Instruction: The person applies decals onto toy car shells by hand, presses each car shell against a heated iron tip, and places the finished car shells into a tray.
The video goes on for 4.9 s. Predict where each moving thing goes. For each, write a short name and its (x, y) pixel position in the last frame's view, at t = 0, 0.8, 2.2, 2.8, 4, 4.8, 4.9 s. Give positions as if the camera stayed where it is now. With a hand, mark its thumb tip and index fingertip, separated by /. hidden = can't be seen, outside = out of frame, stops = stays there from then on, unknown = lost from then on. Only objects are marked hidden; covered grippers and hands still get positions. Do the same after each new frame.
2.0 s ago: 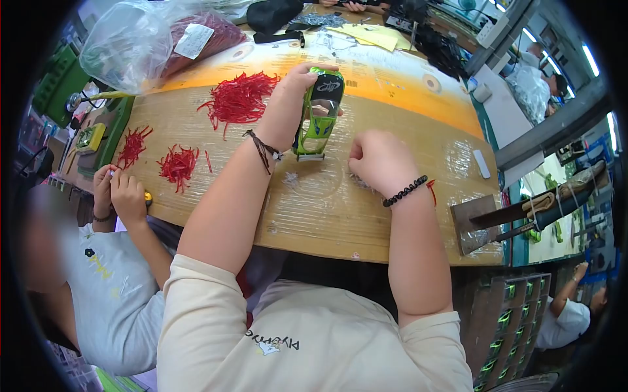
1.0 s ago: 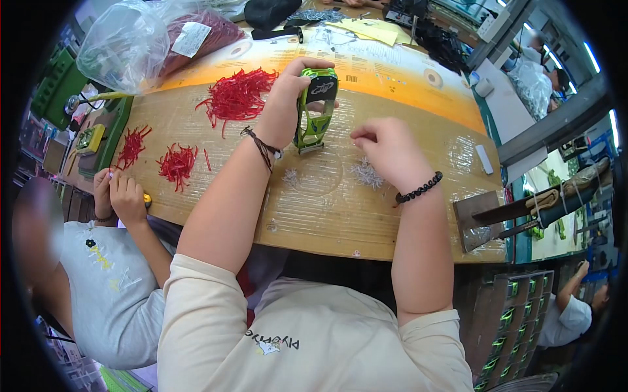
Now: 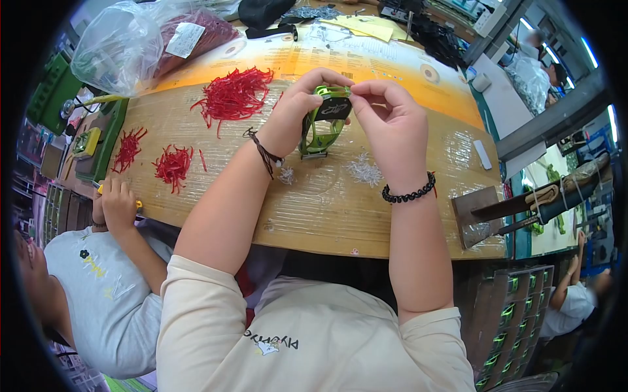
green toy car shell with black hood: (325, 120) (322, 119) (316, 119) (302, 99) (455, 283) (492, 266) (492, 267)
left hand: (319, 99)/(346, 84) (319, 96)/(344, 82) (311, 94)/(340, 84) (287, 71)/(319, 54) (254, 65)/(300, 39) (289, 83)/(330, 63) (293, 84)/(334, 64)
right hand: (357, 98)/(355, 91) (357, 101)/(355, 93) (341, 118)/(341, 99) (323, 123)/(317, 76) (432, 299)/(487, 283) (510, 281)/(501, 244) (513, 281)/(502, 243)

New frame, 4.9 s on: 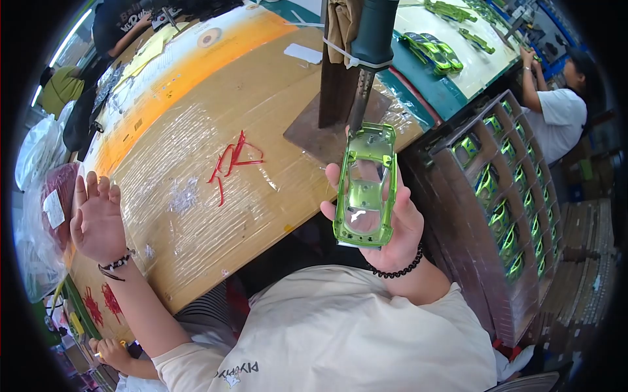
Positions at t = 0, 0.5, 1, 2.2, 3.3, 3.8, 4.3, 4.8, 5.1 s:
green toy car shell with black hood: (366, 186) (368, 189) (373, 185) (373, 181) (366, 179) (371, 180) (375, 192) (540, 226) (549, 280)
right hand: (414, 186)/(367, 137) (414, 183)/(354, 143) (421, 167)/(357, 137) (409, 155)/(356, 140) (398, 146)/(337, 132) (400, 142)/(340, 135) (401, 149)/(346, 139) (538, 230)/(551, 223) (549, 273)/(567, 281)

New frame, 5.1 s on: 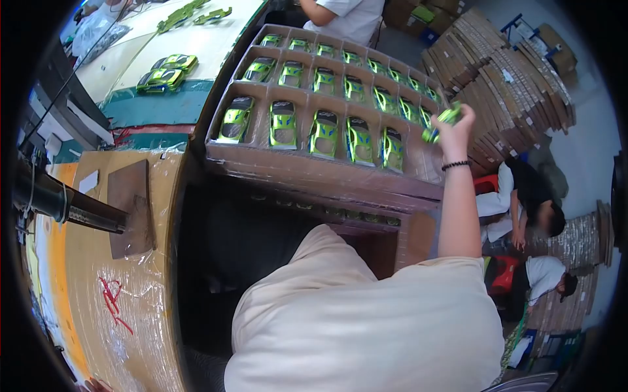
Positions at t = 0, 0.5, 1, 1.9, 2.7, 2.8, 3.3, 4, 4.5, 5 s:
green toy car shell with black hood: (442, 122) (414, 154) (415, 150) hidden hidden hidden hidden hidden hidden hidden
right hand: (433, 119)/(459, 106) (421, 135)/(428, 134) (422, 113)/(435, 116) unknown

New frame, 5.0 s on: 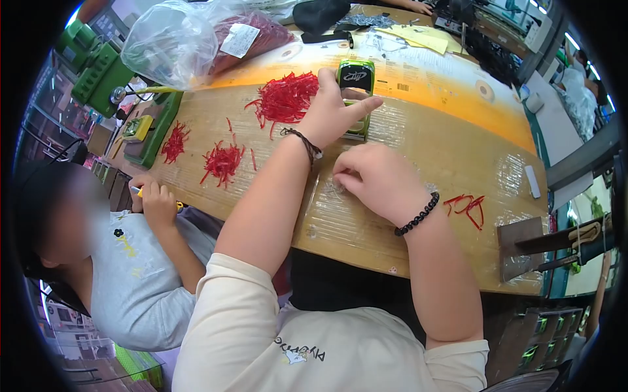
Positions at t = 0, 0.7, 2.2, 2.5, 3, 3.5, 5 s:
green toy car shell with black hood: (354, 98) (386, 113) (394, 122) (397, 125) (393, 122) (389, 122) (314, 88)
left hand: (378, 102)/(342, 79) (398, 131)/(395, 95) (408, 148)/(407, 104) (408, 149)/(407, 102) (405, 146)/(406, 104) (397, 139)/(403, 103) (281, 53)/(330, 49)
right hand: (343, 176)/(346, 175) (411, 107)/(414, 97) (412, 113)/(409, 109) (414, 110)/(411, 103) (410, 113)/(410, 106) (408, 119)/(410, 115) (333, 180)/(339, 188)

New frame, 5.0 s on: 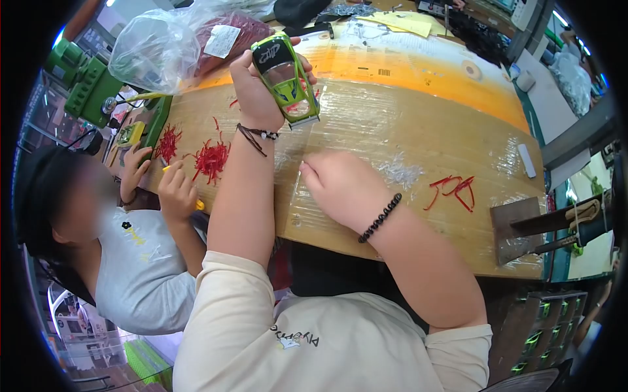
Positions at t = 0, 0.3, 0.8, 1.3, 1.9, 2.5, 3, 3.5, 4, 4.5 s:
green toy car shell with black hood: (286, 80) (284, 79) (289, 80) (292, 82) (307, 90) (306, 90) (321, 98) (330, 103) (337, 107) (340, 107)
left hand: (250, 50)/(299, 41) (246, 48)/(298, 42) (251, 47)/(304, 46) (257, 48)/(306, 49) (279, 54)/(324, 62) (277, 50)/(328, 63) (296, 56)/(341, 72) (312, 64)/(347, 81) (321, 71)/(353, 87) (324, 71)/(355, 89)
right hand: (310, 167)/(319, 176) (317, 206)/(307, 196) (463, 363)/(453, 362) (362, 140)/(350, 139) (369, 117)/(362, 109) unknown

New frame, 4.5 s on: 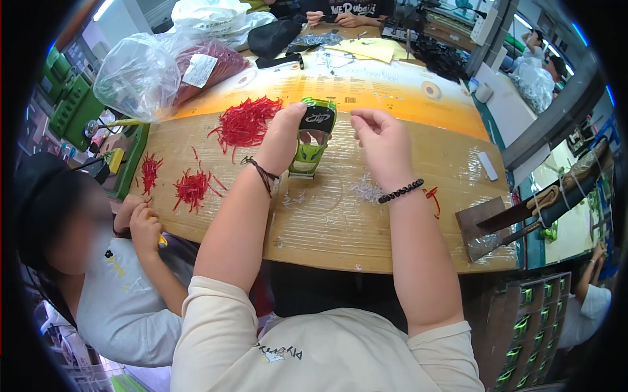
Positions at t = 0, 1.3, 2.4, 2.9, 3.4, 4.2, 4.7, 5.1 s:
left hand: (299, 104)/(326, 119) (304, 109)/(329, 121) (307, 109)/(328, 120) (312, 113)/(330, 123) (312, 116)/(326, 125) (311, 115)/(332, 94) (313, 117)/(334, 100) (312, 123)/(335, 102)

